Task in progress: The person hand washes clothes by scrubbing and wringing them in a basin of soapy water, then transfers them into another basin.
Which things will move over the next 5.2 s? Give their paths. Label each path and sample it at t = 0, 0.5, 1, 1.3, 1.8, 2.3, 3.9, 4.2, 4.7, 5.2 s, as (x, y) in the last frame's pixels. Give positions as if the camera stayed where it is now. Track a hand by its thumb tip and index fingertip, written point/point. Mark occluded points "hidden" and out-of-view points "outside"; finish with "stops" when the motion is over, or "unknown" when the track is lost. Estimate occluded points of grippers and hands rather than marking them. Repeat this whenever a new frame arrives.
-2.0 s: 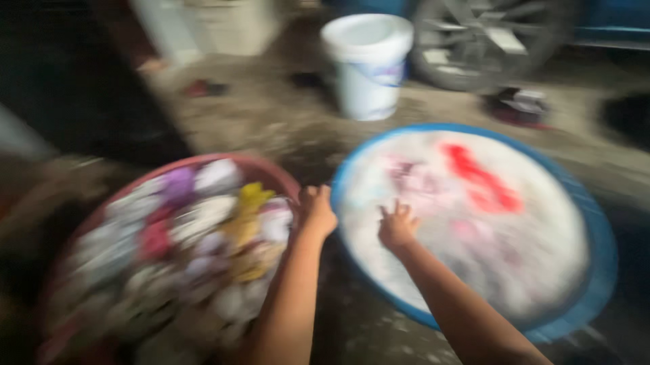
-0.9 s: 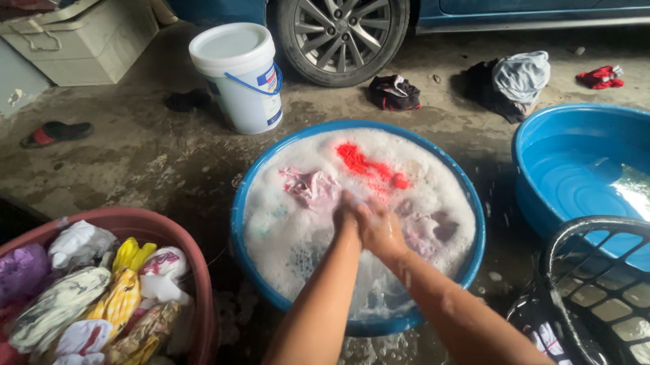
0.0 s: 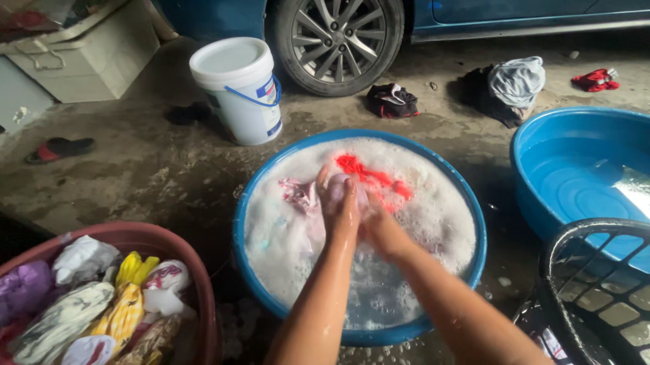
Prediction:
small pale pink garment: (343, 191) (312, 201) outside outside outside outside outside outside hidden hidden
pink floral garment: (302, 198) (302, 198) (302, 198) (302, 198) (323, 230) (346, 203) (351, 211) (338, 208) (73, 329) outside
pale yellow garment: hidden hidden hidden hidden hidden hidden (362, 274) (362, 274) (362, 274) (327, 253)
left hand: (352, 185)/(354, 184) (317, 188)/(318, 194) (128, 292)/(117, 285) (271, 243)/(266, 234) (337, 245)/(335, 230) (361, 202)/(353, 186) (362, 203)/(354, 196) (339, 207)/(333, 213) (134, 246)/(107, 249) (317, 280)/(319, 267)
right hand: (349, 223)/(337, 207) (314, 228)/(320, 225) (178, 284)/(155, 264) (303, 220)/(296, 195) (352, 274)/(348, 272) (346, 208)/(354, 202) (353, 212)/(355, 206) (333, 206)/(337, 209) (178, 275)/(159, 245) (340, 273)/(329, 251)

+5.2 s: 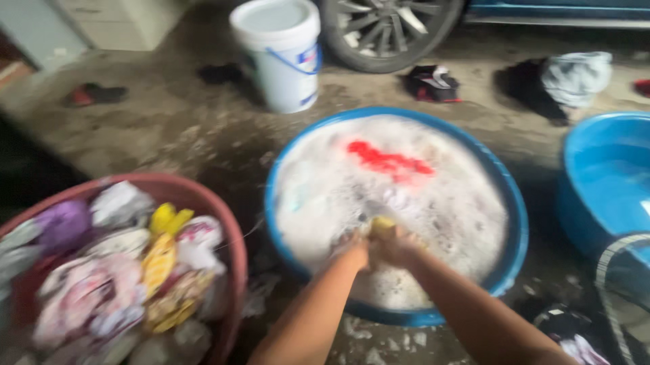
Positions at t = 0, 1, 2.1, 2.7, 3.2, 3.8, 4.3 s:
pale yellow garment: (381, 231) (443, 204) (478, 180) (427, 196) (214, 240) hidden hidden
white garment: hidden hidden hidden hidden hidden (401, 277) (458, 196)
left hand: (358, 256)/(360, 244) (427, 195)/(421, 174) (445, 198)/(437, 151) (406, 181)/(399, 174) (213, 198)/(191, 188) (383, 280)/(383, 252) (445, 197)/(424, 159)
right hand: (380, 255)/(372, 230) (429, 198)/(432, 189) (465, 182)/(435, 182) (407, 200)/(408, 199) (271, 214)/(266, 202) (385, 248)/(389, 244) (470, 187)/(455, 191)

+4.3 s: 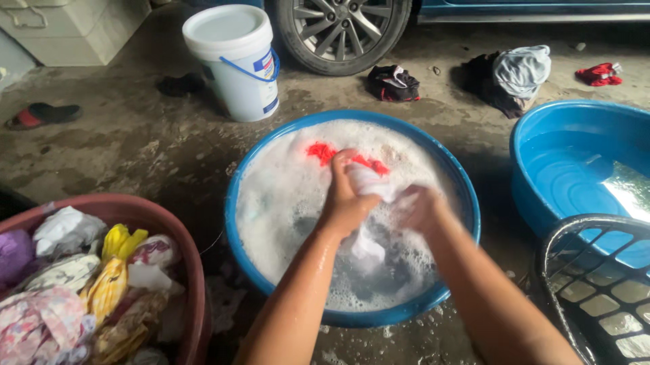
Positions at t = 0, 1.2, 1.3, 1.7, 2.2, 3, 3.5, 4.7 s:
white garment: (368, 198) (289, 214) (237, 212) outside outside outside outside hidden
light turquoise garment: hidden hidden hidden (274, 228) (346, 166) (277, 186) (39, 308) (39, 308)
bright red garment: (343, 158) (343, 158) (343, 158) (343, 158) (343, 158) (343, 158) (343, 158) (364, 160)
left hand: (377, 196)/(357, 160) (291, 190)/(293, 196) (232, 187)/(231, 192) (235, 255)/(229, 232) (332, 196)/(330, 176) (278, 177)/(273, 179) (195, 222)/(181, 210) (367, 174)/(347, 151)
right hand: (405, 183)/(393, 188) (297, 206)/(304, 210) (272, 197)/(278, 200) (290, 258)/(298, 255) (363, 181)/(365, 136) (275, 222)/(278, 217) (245, 213)/(230, 186) (388, 131)/(397, 105)

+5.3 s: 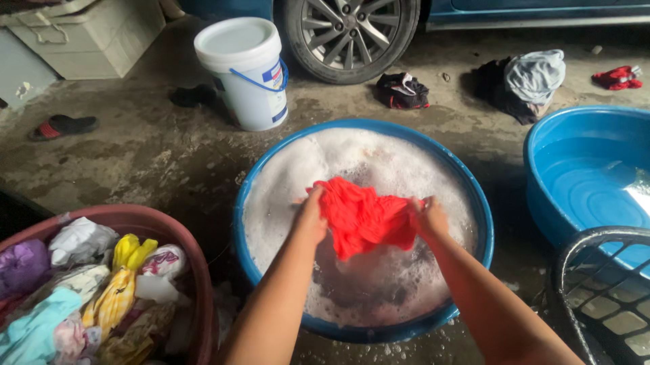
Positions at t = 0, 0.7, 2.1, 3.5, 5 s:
bright red garment: (366, 218) (363, 258) (350, 266) hidden (67, 336)
left hand: (341, 220)/(329, 191) (346, 264)/(334, 229) (355, 240)/(362, 250) (352, 199)/(360, 179) (359, 269)/(357, 254)
right hand: (404, 206)/(412, 208) (368, 230)/(361, 220) (348, 293)/(352, 288) (368, 212)/(376, 187) (351, 245)/(349, 219)

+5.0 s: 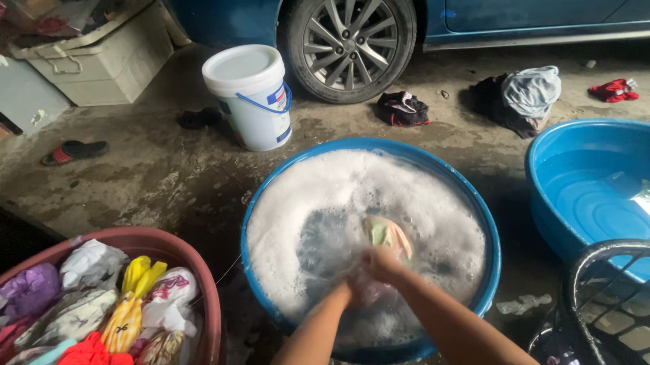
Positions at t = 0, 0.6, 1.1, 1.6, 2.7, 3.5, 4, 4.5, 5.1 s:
small magenta garment: (374, 286) (346, 224) (243, 241) outside stops
beige garment: (388, 237) (388, 237) (388, 237) (388, 237) (381, 228) (353, 262) (360, 232) (384, 228) (384, 284)
left hand: (370, 282)/(368, 268) (343, 201)/(349, 204) (239, 223)/(238, 232) (289, 243)/(291, 231) (386, 210)/(378, 197) (349, 277)/(353, 253) (368, 254)/(360, 227) (355, 214)/(360, 194) (382, 249)/(397, 252)
right hand: (363, 259)/(359, 233) (350, 242)/(347, 233) (249, 255)/(251, 247) (326, 241)/(329, 226) (381, 209)/(390, 195) (369, 282)/(377, 273) (375, 201)/(369, 201) (392, 199)/(370, 197) (389, 286)/(386, 282)

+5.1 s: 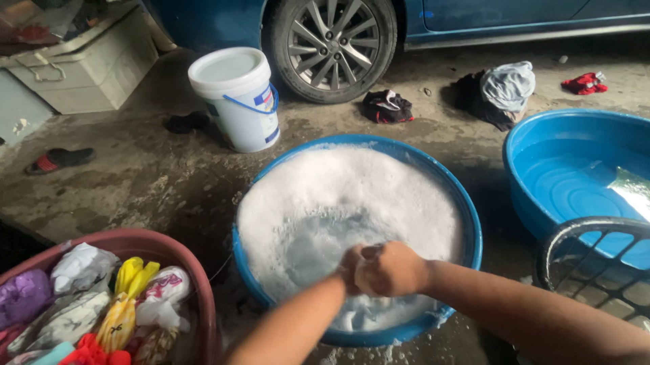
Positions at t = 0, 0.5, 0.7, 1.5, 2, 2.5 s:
beige garment: (366, 271) (290, 229) (136, 301) (71, 356) stops
left hand: (368, 242)/(383, 244) (266, 223)/(272, 225) (123, 285)/(131, 281) (297, 280)/(276, 236) (332, 284)/(319, 241) (328, 290)/(315, 248)
right hand: (373, 274)/(369, 271) (317, 202)/(302, 206) (181, 254)/(172, 243) (311, 278)/(298, 235) (347, 276)/(334, 230) (342, 281)/(323, 239)

